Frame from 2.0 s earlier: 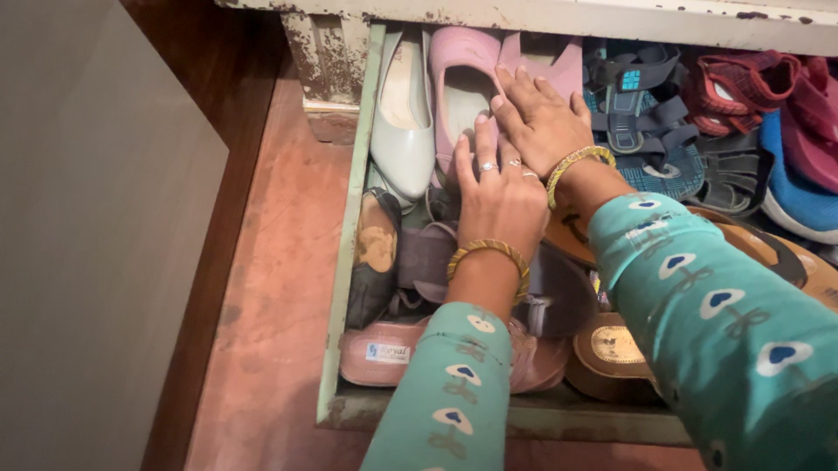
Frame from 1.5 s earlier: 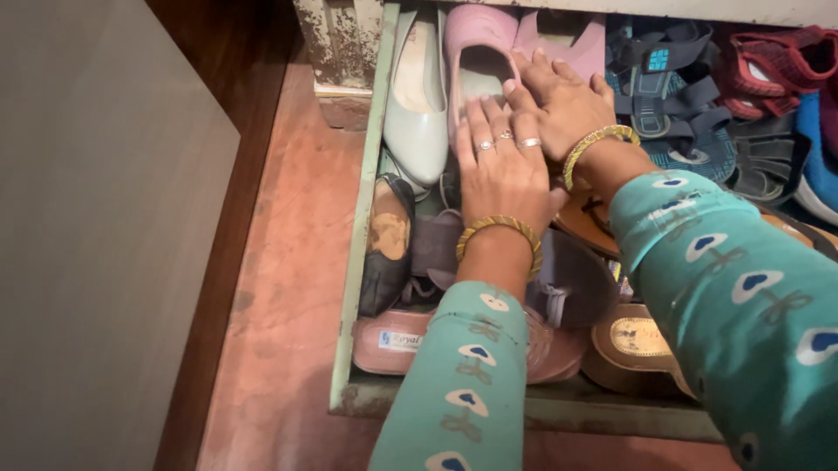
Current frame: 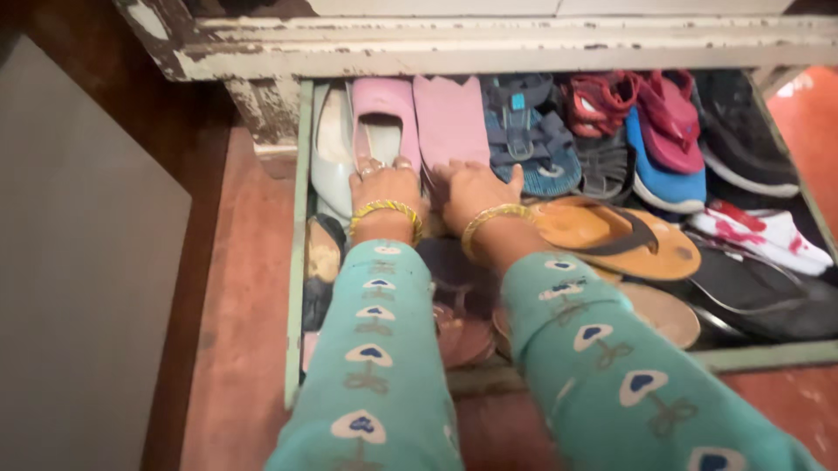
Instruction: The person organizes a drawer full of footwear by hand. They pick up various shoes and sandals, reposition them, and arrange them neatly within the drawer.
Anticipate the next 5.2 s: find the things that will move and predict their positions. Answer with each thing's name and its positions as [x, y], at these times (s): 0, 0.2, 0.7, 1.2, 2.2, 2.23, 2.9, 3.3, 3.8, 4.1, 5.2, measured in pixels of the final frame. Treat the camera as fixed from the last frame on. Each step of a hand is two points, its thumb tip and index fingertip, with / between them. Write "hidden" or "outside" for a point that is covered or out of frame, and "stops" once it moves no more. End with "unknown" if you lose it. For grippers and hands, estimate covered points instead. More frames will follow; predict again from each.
purple sandal with striped strap: [448, 272] [448, 272] [448, 272] [448, 272] [448, 272] [448, 272] [448, 272] [432, 284] [431, 277] stops
orange flip-flop with dark strap: [609, 237] [609, 237] [594, 255] [592, 249] [595, 252] [594, 253] [605, 255] [592, 252] [603, 257] stops
left hand: [411, 187]/[398, 168] [427, 189]/[413, 163] [417, 209]/[397, 204] [431, 225]/[402, 185] [411, 227]/[407, 183] [413, 232]/[407, 186] [416, 255]/[397, 216] [429, 279]/[402, 241] [395, 302]/[389, 273] [388, 306]/[380, 275] [395, 298]/[384, 270]
right hand: [451, 208]/[435, 182] [457, 205]/[456, 163] [474, 190]/[480, 193] [467, 188]/[487, 176] [484, 202]/[486, 195] [485, 200]/[486, 192] [474, 215]/[481, 210] [472, 226]/[481, 221] [474, 315]/[492, 252] [474, 300]/[494, 284] [476, 266]/[495, 259]

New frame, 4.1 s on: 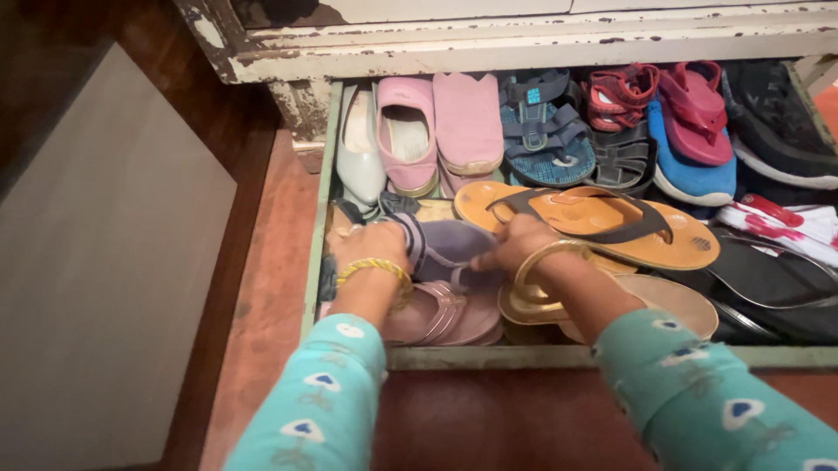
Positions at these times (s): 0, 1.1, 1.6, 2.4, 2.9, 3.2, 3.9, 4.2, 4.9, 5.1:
purple sandal with striped strap: [440, 250] [440, 245] [444, 245] [442, 243] [434, 244] stops
left hand: [397, 271]/[392, 243] [402, 262]/[394, 239] [430, 240]/[431, 201] [426, 241]/[425, 209] [409, 241]/[420, 215] [408, 261]/[410, 215] [384, 286]/[373, 217] [370, 256]/[368, 241] [354, 272]/[350, 214] [353, 280]/[335, 228]
right hand: [478, 268]/[499, 255] [482, 237]/[501, 231] [473, 235]/[495, 219] [477, 229]/[495, 216] [471, 228]/[489, 219] [468, 225]/[482, 211] [420, 251]/[413, 203] [402, 272]/[390, 235] [412, 263]/[410, 242] [412, 254]/[416, 240]

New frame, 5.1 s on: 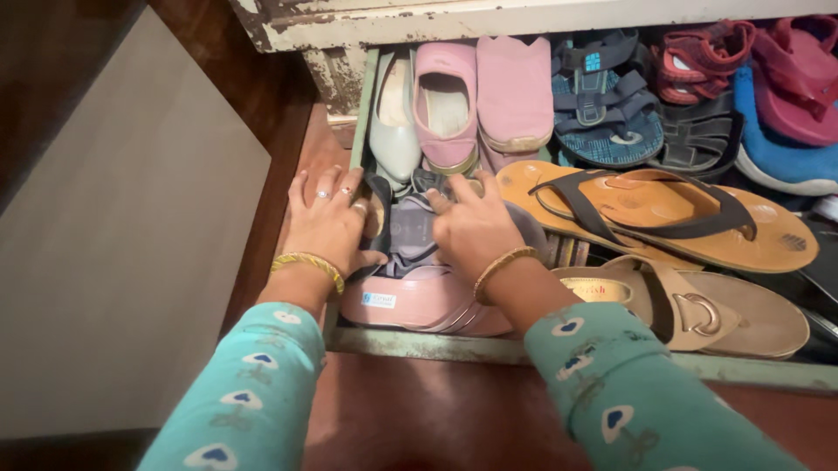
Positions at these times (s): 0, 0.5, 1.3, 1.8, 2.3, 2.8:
left hand: [379, 266]/[364, 210] [376, 276]/[372, 219] [381, 272]/[373, 214] [375, 229]/[376, 196] [377, 217]/[376, 202] [367, 197]/[370, 191]
right hand: [443, 243]/[449, 228] [450, 237]/[451, 226] [440, 271]/[447, 240] stops

